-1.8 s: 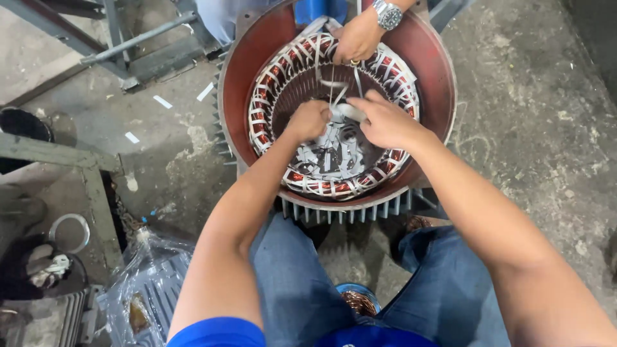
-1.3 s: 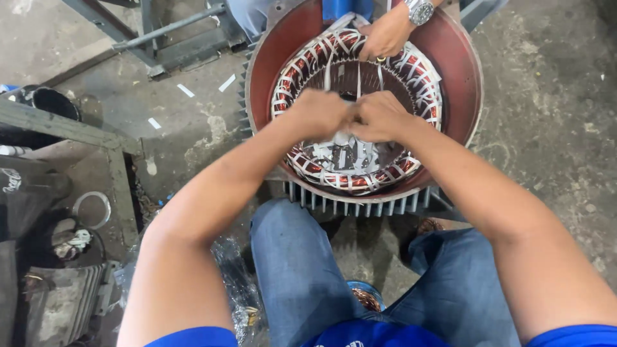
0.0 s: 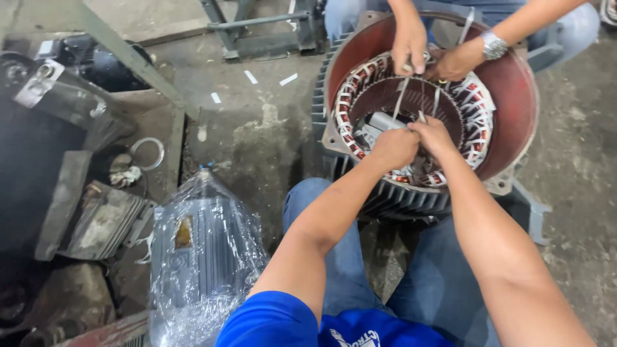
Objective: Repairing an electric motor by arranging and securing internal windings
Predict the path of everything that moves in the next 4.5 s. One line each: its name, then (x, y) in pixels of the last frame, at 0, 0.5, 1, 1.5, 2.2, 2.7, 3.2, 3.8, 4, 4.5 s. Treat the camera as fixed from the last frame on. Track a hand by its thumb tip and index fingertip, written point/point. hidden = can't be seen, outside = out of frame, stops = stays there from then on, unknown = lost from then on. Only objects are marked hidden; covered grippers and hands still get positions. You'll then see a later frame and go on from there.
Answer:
white lacing tape: (399, 100) (400, 100) (400, 100) (405, 99) (401, 96) (401, 96) (403, 97) (403, 105) (403, 109) (398, 119)
flat pale stick tool: (422, 118) (419, 132) (417, 133) (419, 130) (425, 128) stops
left hand: (415, 143)/(412, 142) (408, 155)/(405, 158) (404, 160)/(400, 160) (411, 152)/(402, 156) (410, 151)/(404, 155) (409, 154)/(404, 156) (407, 152)/(409, 150) (407, 150)/(404, 151) (406, 149)/(400, 153) (404, 150)/(397, 154)
right hand: (409, 126)/(411, 126) (410, 138)/(417, 136) (413, 145)/(412, 139) (415, 141)/(412, 141) (414, 139)/(417, 141) (411, 142)/(415, 140) (415, 142)/(419, 140) stops

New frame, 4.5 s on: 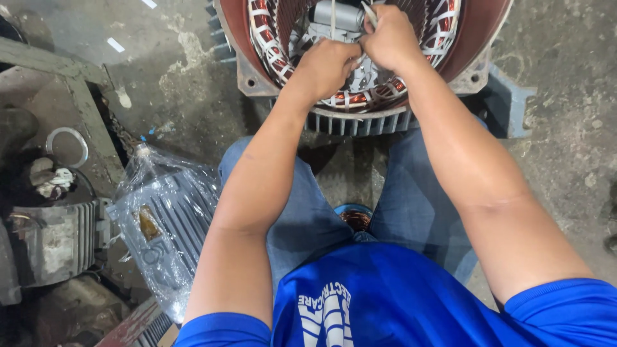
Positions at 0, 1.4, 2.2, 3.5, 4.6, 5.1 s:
white lacing tape: (334, 17) outside stops
left hand: (351, 60)/(344, 68) (353, 63)/(352, 64) (367, 55)/(355, 60) (361, 55)/(348, 72) stops

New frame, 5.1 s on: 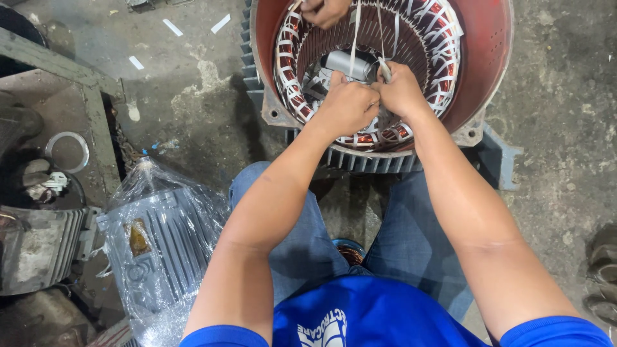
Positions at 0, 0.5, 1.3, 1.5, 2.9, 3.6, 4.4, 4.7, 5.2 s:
white lacing tape: (356, 37) (356, 35) (356, 33) (357, 31) (353, 33) (354, 31) (354, 34) (358, 37) (330, 7)
flat pale stick tool: (385, 69) (385, 70) (384, 72) (384, 73) (380, 76) (379, 74) (386, 72) (397, 66) (434, 113)
left hand: (372, 104)/(361, 116) (371, 104)/(360, 116) (375, 107)/(363, 115) (375, 107)/(363, 116) (372, 110)/(361, 117) (371, 109)/(360, 117) (377, 105)/(364, 111) (375, 100)/(366, 104) (364, 107)/(368, 83)
right hand: (378, 89)/(383, 86) (378, 89)/(382, 86) (372, 89)/(376, 88) (373, 89)/(376, 87) (369, 90)/(373, 85) (372, 90)/(375, 87) (377, 88)/(381, 85) (382, 76)/(387, 72) (433, 127)/(437, 103)

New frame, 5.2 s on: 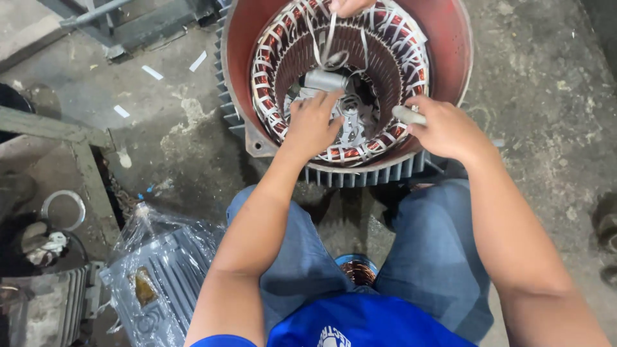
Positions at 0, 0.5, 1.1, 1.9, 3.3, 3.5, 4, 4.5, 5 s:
white lacing tape: (326, 53) (326, 53) (326, 53) (326, 53) (326, 53) (326, 53) (294, 21) outside (309, 2)
flat pale stick tool: (409, 116) hidden hidden hidden hidden (327, 222) (413, 139) (378, 29) (330, 47)
left hand: (342, 120)/(342, 97) (362, 151)/(348, 155) (368, 177)/(354, 179) (354, 145)/(343, 154) (347, 151)/(337, 152) (347, 132)/(341, 131) (328, 21)/(315, 23) (325, 21)/(323, 22) (319, 23)/(326, 22)
right hand: (410, 129)/(410, 105) (346, 238)/(349, 237) (338, 268)/(331, 268) (324, 210)/(324, 207) (334, 245)/(331, 243) (336, 237)/(324, 216) (409, 149)/(405, 126) (378, 40)/(378, 25) (334, 49)/(327, 47)

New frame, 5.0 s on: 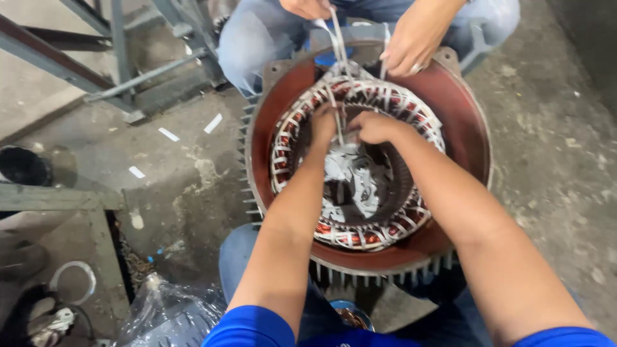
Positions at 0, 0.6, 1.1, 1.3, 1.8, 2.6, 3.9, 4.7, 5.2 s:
white lacing tape: (336, 116) (339, 127) (323, 133) (321, 141) (311, 112) (314, 147) (324, 150) (321, 149) (319, 164)
flat pale stick tool: (351, 136) (364, 134) (346, 135) (336, 153) (341, 163) (349, 181) hidden (355, 170) (358, 178)
left hand: (339, 111)/(345, 109) (348, 153)/(357, 152) (331, 148)/(335, 154) (308, 132)/(308, 133) (342, 127)/(340, 127) (336, 195)/(337, 201) (348, 204)/(341, 206) (355, 207)/(348, 208) (352, 218)/(349, 220)
right hand: (355, 139)/(347, 135) (371, 141)/(370, 136) (330, 145)/(332, 148) (334, 174)/(332, 168) (317, 193)/(315, 204) (356, 189)/(350, 175) (342, 196)/(344, 174) (342, 176)/(342, 173) (343, 186)/(348, 186)

